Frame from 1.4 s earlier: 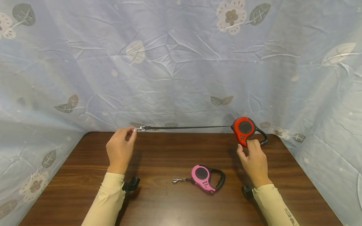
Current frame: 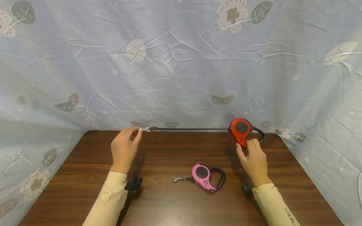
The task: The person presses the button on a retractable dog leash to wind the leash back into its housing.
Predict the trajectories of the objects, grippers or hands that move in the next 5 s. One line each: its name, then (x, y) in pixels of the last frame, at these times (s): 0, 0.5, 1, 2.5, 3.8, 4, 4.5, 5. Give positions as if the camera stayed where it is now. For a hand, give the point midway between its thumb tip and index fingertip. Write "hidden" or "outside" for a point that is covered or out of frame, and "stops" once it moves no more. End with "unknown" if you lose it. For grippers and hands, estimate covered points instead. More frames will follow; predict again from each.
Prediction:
red retractable dog leash: (243, 131) (242, 131) (241, 131) (234, 133) (229, 134) (228, 134) (224, 135) (222, 136)
left hand: (140, 130) (144, 131) (146, 131) (152, 133) (161, 136) (163, 137) (167, 139) (169, 141)
right hand: (241, 146) (240, 145) (239, 145) (233, 147) (229, 148) (228, 148) (225, 148) (223, 149)

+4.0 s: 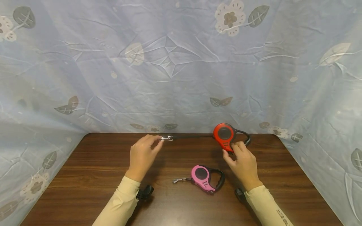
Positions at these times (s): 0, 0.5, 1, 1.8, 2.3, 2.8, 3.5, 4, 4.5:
red retractable dog leash: (226, 136) (222, 137) (221, 138) (214, 143) (209, 143) (208, 143) (206, 146) (202, 147) (201, 149)
left hand: (162, 139) (166, 141) (168, 143) (174, 145) (176, 144) (176, 145) (176, 148) (176, 151) (177, 150)
right hand: (227, 149) (224, 150) (222, 151) (215, 155) (210, 156) (209, 157) (208, 161) (206, 162) (205, 160)

